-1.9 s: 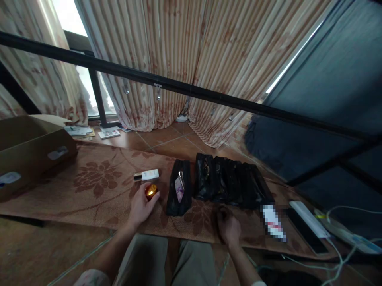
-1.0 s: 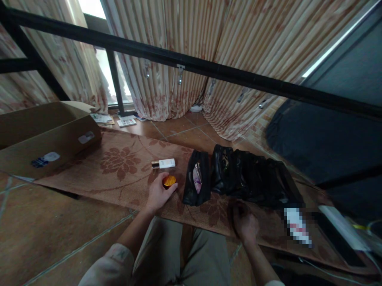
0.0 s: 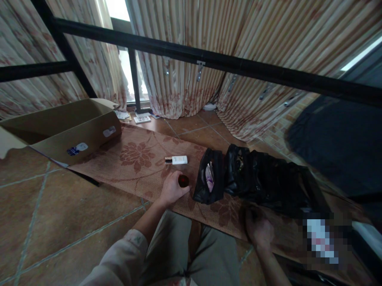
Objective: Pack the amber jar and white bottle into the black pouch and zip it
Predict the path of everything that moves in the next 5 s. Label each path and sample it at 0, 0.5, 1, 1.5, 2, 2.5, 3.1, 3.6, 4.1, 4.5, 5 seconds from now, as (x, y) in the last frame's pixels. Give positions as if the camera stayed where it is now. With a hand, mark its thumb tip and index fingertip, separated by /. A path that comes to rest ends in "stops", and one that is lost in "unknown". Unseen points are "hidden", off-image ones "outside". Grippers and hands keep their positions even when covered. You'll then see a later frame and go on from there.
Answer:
amber jar: (183, 181) (183, 181) (183, 181) (183, 181) (183, 183) (211, 161) (208, 162) (205, 162) (203, 165) stops
white bottle with metallic cap: (177, 160) (177, 160) (177, 160) (177, 160) (177, 160) (177, 160) (177, 160) (177, 160) (178, 160) (178, 166) (177, 174)
left hand: (189, 186)/(184, 177) (188, 185)/(182, 176) (188, 185)/(185, 177) (189, 185)/(185, 177) (186, 193)/(186, 177) (218, 173)/(220, 156) (208, 167)/(208, 161) (201, 156)/(206, 151) (175, 165)/(177, 158) (181, 173)/(177, 169) (181, 172)/(184, 172)

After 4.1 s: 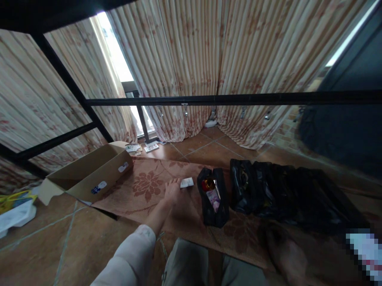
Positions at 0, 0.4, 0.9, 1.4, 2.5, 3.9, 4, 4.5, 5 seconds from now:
white bottle with metallic cap: (184, 184) (185, 190) (183, 198) (185, 198) (186, 198) (189, 202) stops
left hand: (182, 188)/(183, 181) (189, 196)/(184, 193) (187, 195)/(191, 195) (178, 193)/(192, 193) (181, 192)/(191, 194) (188, 197)/(189, 196) stops

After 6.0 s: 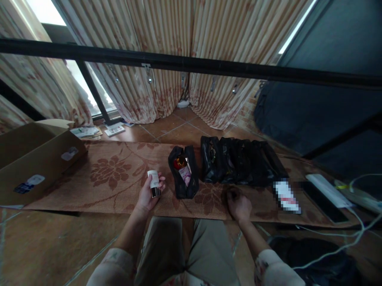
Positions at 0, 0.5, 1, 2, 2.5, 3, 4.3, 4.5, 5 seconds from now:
white bottle with metallic cap: (154, 183) (156, 181) (152, 180) (159, 178) (161, 177) stops
left hand: (152, 176)/(161, 174) (151, 176)/(161, 175) (149, 176)/(159, 177) (165, 187)/(162, 175) (166, 188)/(165, 178) (164, 184)/(164, 177) (156, 178)/(164, 176) stops

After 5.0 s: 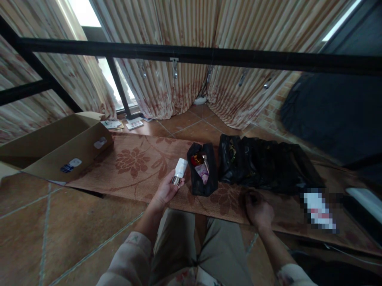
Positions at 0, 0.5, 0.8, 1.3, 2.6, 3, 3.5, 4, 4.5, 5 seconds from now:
white bottle with metallic cap: (180, 171) (179, 170) (179, 171) (182, 173) (173, 178) stops
left hand: (175, 172)/(180, 171) (171, 169)/(179, 171) (177, 174)/(179, 172) (178, 174)/(177, 175) (163, 169)/(177, 171) (165, 169)/(181, 169) stops

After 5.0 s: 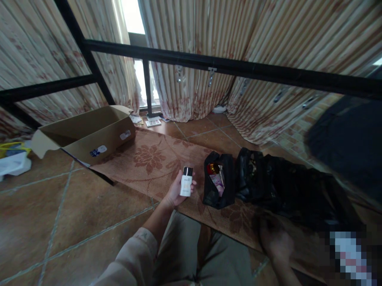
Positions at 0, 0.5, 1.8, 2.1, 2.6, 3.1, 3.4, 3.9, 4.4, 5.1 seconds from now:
white bottle with metallic cap: (186, 183) (186, 182) (186, 181) (189, 184) (194, 185) (195, 186) (194, 185) (194, 185) (187, 186) (187, 186)
left hand: (181, 171)/(195, 174) (183, 172)/(195, 174) (181, 171)/(193, 173) (188, 175)/(194, 174) (195, 184)/(195, 176) (194, 191)/(196, 179) (194, 190)/(195, 179) (194, 183)/(194, 177) (184, 172)/(194, 175) (184, 172)/(194, 175)

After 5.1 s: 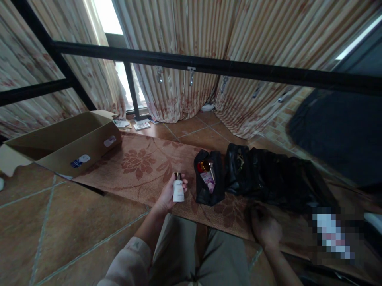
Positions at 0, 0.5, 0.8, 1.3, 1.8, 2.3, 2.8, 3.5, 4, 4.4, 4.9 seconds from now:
left hand: (175, 174)/(185, 176) (178, 175)/(185, 177) (178, 176)/(185, 177) (179, 176)/(186, 176) (178, 176)/(185, 175) (178, 175)/(185, 175) (178, 175)/(186, 176) (178, 176)/(185, 175) (176, 174)/(185, 175) (183, 180)/(185, 176) (185, 184)/(185, 175)

